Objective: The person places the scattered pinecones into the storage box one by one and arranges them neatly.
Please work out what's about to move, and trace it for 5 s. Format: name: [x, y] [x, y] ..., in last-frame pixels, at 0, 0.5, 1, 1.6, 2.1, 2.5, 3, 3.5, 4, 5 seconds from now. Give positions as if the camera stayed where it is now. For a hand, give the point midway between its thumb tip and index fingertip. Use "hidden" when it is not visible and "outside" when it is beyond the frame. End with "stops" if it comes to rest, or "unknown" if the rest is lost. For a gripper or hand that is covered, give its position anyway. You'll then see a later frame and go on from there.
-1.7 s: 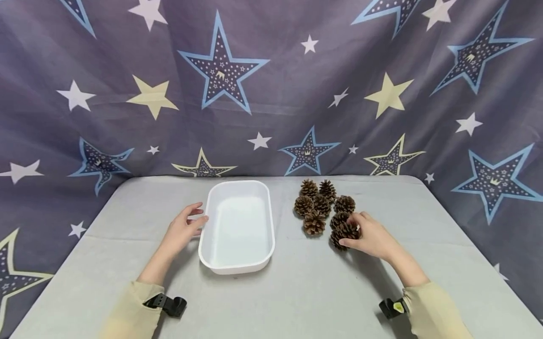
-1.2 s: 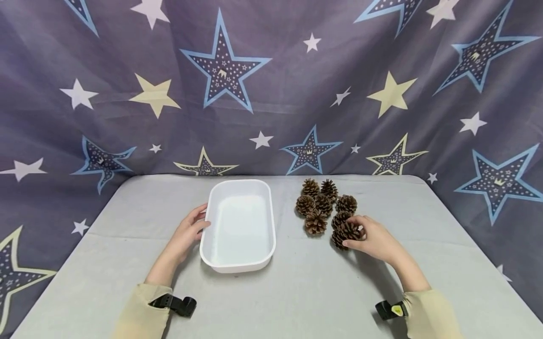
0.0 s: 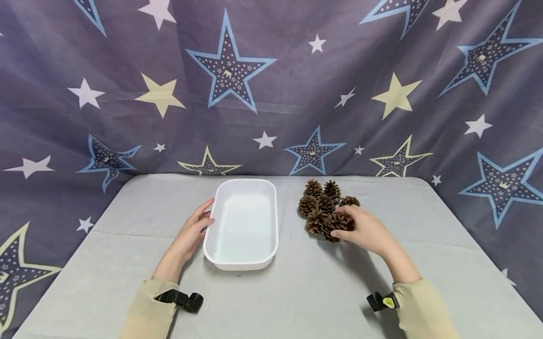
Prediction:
brown pinecone: [338, 226] [331, 221] [319, 211] [307, 205] [294, 200] [287, 197] [274, 193] [260, 193] [251, 194] [245, 196]
right hand: [327, 221] [318, 215] [308, 207] [296, 199] [284, 196] [278, 191] [265, 187] [251, 186] [242, 189] [238, 192]

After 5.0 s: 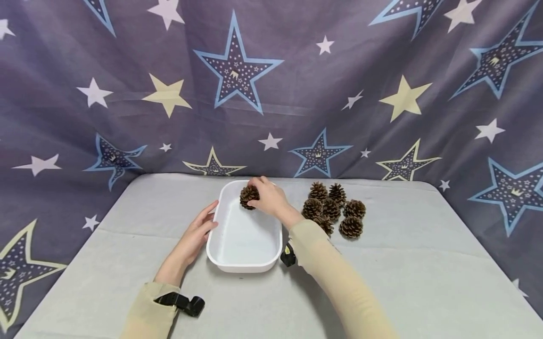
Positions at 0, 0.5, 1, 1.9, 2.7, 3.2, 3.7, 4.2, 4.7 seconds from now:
right hand: [242, 193] [240, 190] [241, 189] [242, 187] [254, 198] [263, 203] [279, 208] [298, 214] [311, 216]

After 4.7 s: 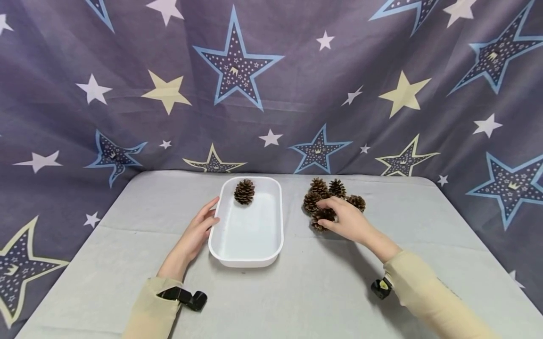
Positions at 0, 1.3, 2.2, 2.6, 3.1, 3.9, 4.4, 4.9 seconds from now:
brown pinecone: [323, 219] [321, 220] [314, 220] [310, 216] [303, 213] [295, 202] [289, 190] [278, 186]
right hand: [312, 212] [314, 216] [307, 216] [303, 211] [295, 207] [285, 198] [280, 184] [269, 180]

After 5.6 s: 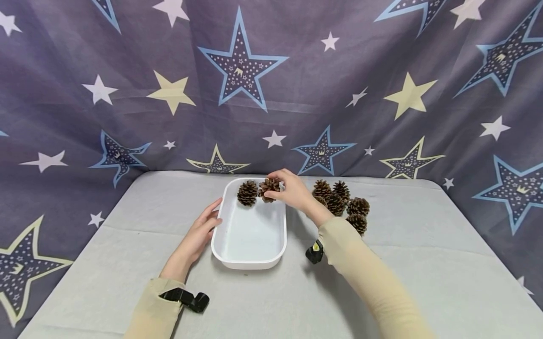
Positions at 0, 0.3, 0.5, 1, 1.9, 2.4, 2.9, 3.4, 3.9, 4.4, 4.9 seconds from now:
right hand: [261, 184] [258, 188] [257, 189] [256, 189] [258, 189] [256, 190] [257, 191] [262, 189] [275, 192] [288, 200] [303, 205]

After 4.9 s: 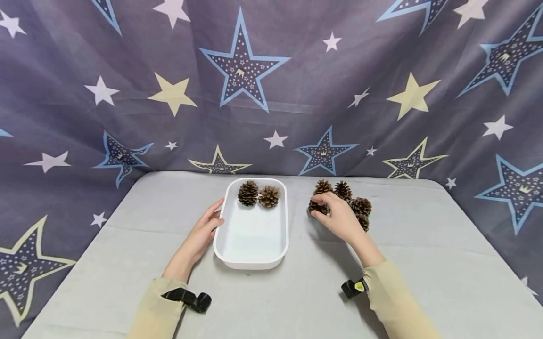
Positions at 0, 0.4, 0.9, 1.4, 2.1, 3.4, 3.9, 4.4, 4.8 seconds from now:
brown pinecone: [363, 223] [363, 223] [363, 223] [357, 223] [356, 223] [356, 223] [356, 222] [351, 221] [349, 221]
right hand: [306, 205] [321, 205] [340, 208] [345, 214] [348, 217] [348, 219] [346, 218] [342, 217] [340, 217]

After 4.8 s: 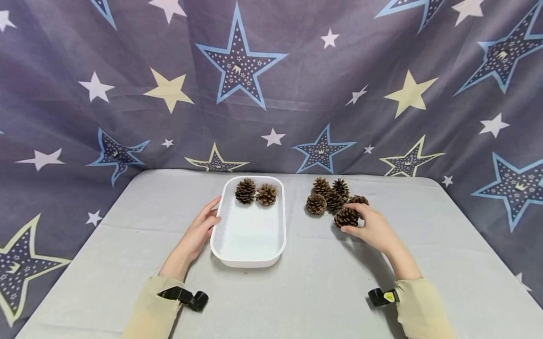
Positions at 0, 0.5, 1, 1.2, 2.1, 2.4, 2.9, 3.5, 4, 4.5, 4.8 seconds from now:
brown pinecone: [346, 218] [339, 217] [328, 212] [321, 209] [289, 201] [275, 199] [261, 199] [253, 202] [246, 205] [241, 207] [240, 207]
right hand: [338, 215] [329, 213] [319, 208] [312, 206] [279, 198] [266, 196] [251, 197] [243, 199] [237, 202] [233, 204] [232, 205]

